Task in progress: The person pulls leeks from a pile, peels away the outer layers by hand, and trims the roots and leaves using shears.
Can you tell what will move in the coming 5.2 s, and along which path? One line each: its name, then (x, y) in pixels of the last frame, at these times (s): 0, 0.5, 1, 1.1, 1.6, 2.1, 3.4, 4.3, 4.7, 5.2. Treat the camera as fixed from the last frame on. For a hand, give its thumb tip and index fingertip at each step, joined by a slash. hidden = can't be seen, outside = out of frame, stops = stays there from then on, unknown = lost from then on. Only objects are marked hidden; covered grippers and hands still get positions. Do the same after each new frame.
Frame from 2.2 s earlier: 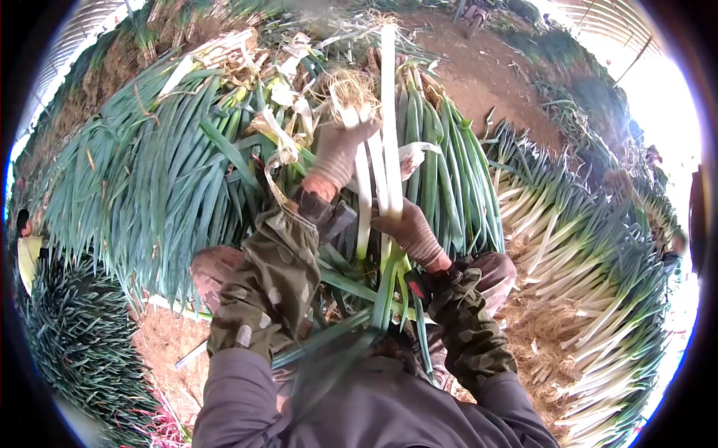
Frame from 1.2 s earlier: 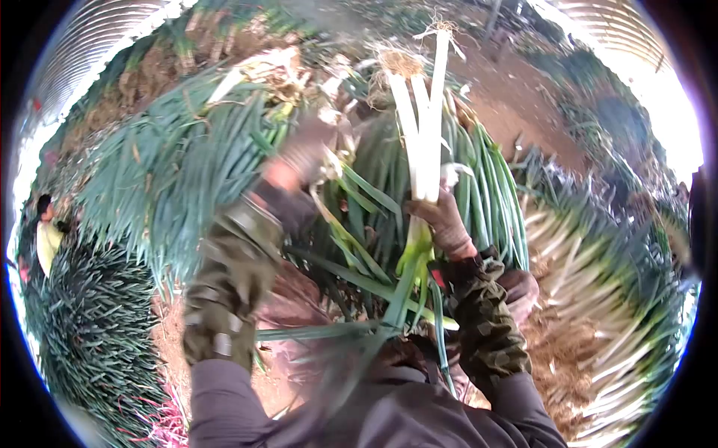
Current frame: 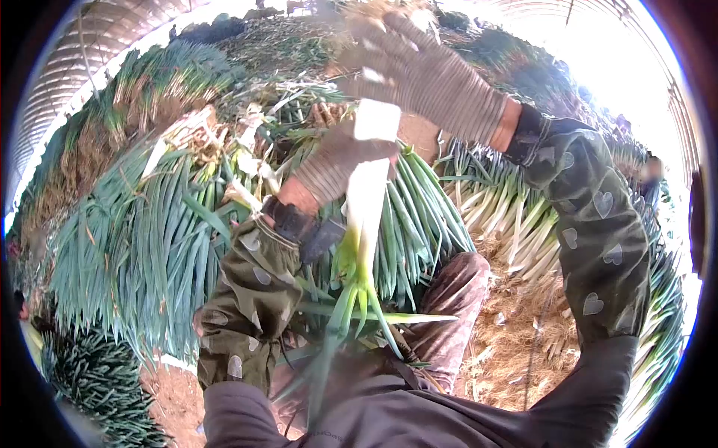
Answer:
bunch of peeled leeks: (361, 230) (496, 139) (628, 340) (631, 338) hidden hidden hidden hidden hidden hidden
peeling tool with yellow hose: hidden (393, 339) (393, 339) (393, 339) (393, 339) (393, 339) (393, 339) (347, 281) (316, 285) (362, 235)
leek peelings with leaves: (245, 199) (245, 199) (256, 206) (258, 206) (265, 202) (336, 256) hidden hidden hidden hidden
loose leek leaf with pale end: (379, 317) (379, 317) (379, 317) (379, 317) (379, 317) (379, 317) (365, 356) hidden hidden hidden
left hand: (396, 150)/(394, 143) (360, 198)/(359, 167) (276, 224)/(234, 205) (283, 212)/(237, 200) (277, 206)/(251, 189) (341, 288)/(357, 274) (331, 365)/(331, 365) (320, 268)/(322, 265) (307, 272)/(308, 275) (291, 227)/(273, 219)
right hand: (404, 90)/(351, 79) (598, 108)/(601, 91) (599, 327)/(598, 334) (601, 325)/(600, 331) (577, 297)/(592, 292) (429, 265)/(434, 245) (385, 340)/(378, 310) (350, 267)/(348, 255) (322, 317)/(327, 272) (340, 235)/(335, 216)

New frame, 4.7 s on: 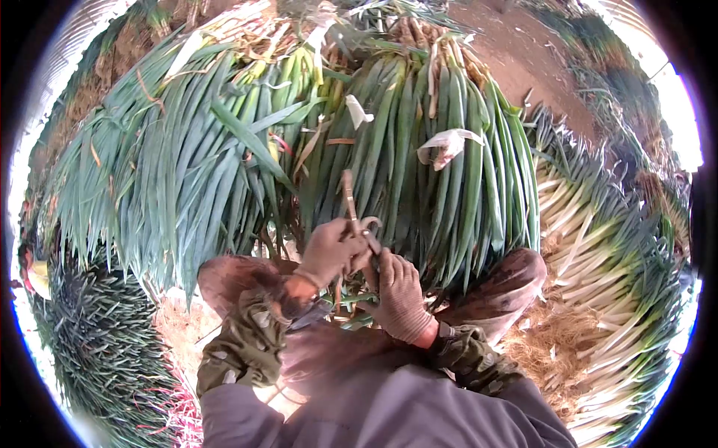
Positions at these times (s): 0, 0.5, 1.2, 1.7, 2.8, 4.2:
peeling tool with yellow hose: (361, 232) (432, 186) (392, 192) (377, 208) (437, 271) (404, 199)
leek with loose outer skin: hidden hidden hidden hidden (403, 206) (386, 200)
left hand: (364, 239)/(363, 241) (350, 158)/(329, 141) (372, 188)/(366, 176) (320, 157)/(316, 154) (405, 239)/(397, 230) (390, 223)/(390, 226)
right hand: (365, 293)/(389, 244) (421, 206)/(419, 174) (384, 205)/(385, 172) (373, 226)/(379, 190) (433, 301)/(447, 262) (409, 229)/(420, 209)

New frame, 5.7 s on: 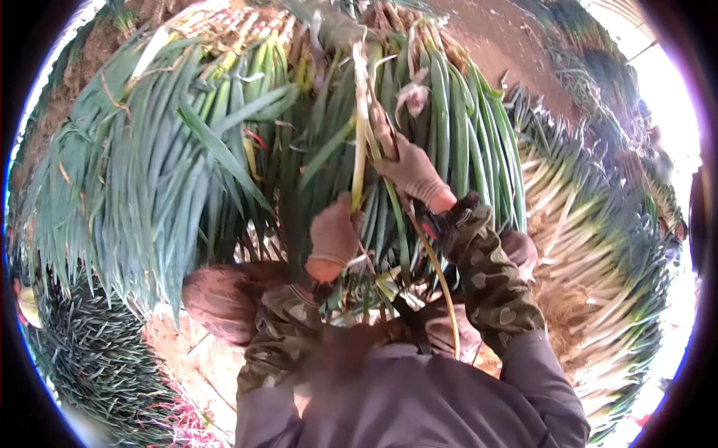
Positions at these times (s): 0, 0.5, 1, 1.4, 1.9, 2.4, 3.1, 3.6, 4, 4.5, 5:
peeling tool with yellow hose: (384, 137) (394, 178) (407, 195) (397, 198) (384, 194) (375, 189) (371, 205) (367, 216) (376, 217) (395, 199) (424, 165)
left hand: (359, 215)/(347, 202) (445, 240)/(445, 238) (451, 247)/(444, 251) (447, 249)/(440, 253) (445, 258)/(436, 258) (407, 248)/(397, 250) (484, 268)/(479, 255) (510, 207)/(500, 209) (526, 261)/(514, 252) (477, 294)/(483, 275) (508, 322)/(515, 299)
right hand: (377, 163)/(392, 150) (389, 208)/(397, 204) (400, 186)/(399, 176) (422, 165)/(425, 150) (413, 181)/(412, 165) (395, 194)/(397, 200) (399, 251)/(397, 241) (391, 254)/(385, 240) (390, 255)/(384, 242) (401, 242)/(396, 237) (421, 207)/(415, 202)

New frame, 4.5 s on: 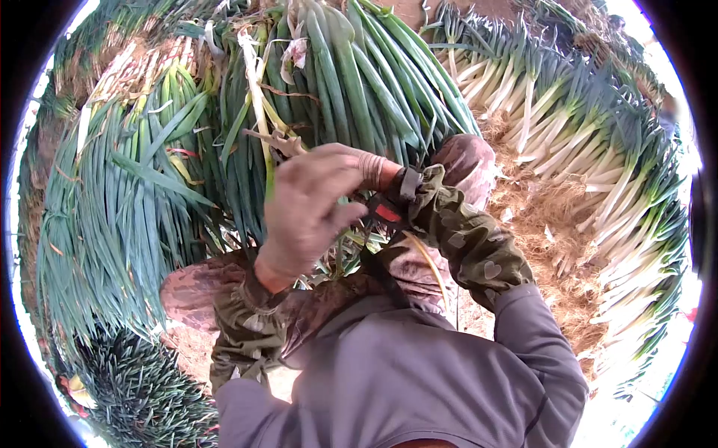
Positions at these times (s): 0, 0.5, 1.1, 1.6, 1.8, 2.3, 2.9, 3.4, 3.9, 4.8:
peeling tool with yellow hose: (292, 148) (266, 104) (270, 121) (290, 132) (295, 115) (280, 117) (308, 63) (275, 85) (281, 119) (283, 149)
leek with loose outer skin: (266, 143) (266, 143) (266, 143) (266, 143) (266, 143) (274, 134) (353, 129) (346, 127) stops
leek with long green leaves: hidden hidden hidden hidden hidden hidden hidden (222, 76) (239, 115) (260, 142)
left hand: (362, 204)/(355, 179) (422, 227)/(412, 194) (305, 172)/(320, 155) (323, 179)/(319, 169) (331, 191)/(321, 175) (279, 146)/(258, 140) (334, 151)/(322, 142) (235, 83)/(227, 85) (244, 132)/(233, 128) (272, 165)/(265, 154)
right hand: (312, 185)/(311, 182) (279, 140)/(281, 140) (277, 150)/(288, 141) (295, 161)/(320, 111) (283, 166)/(285, 148) (286, 142)/(289, 116) (314, 88)/(313, 69) (282, 109)/(279, 90) (284, 156)/(287, 114) (295, 170)/(294, 139)

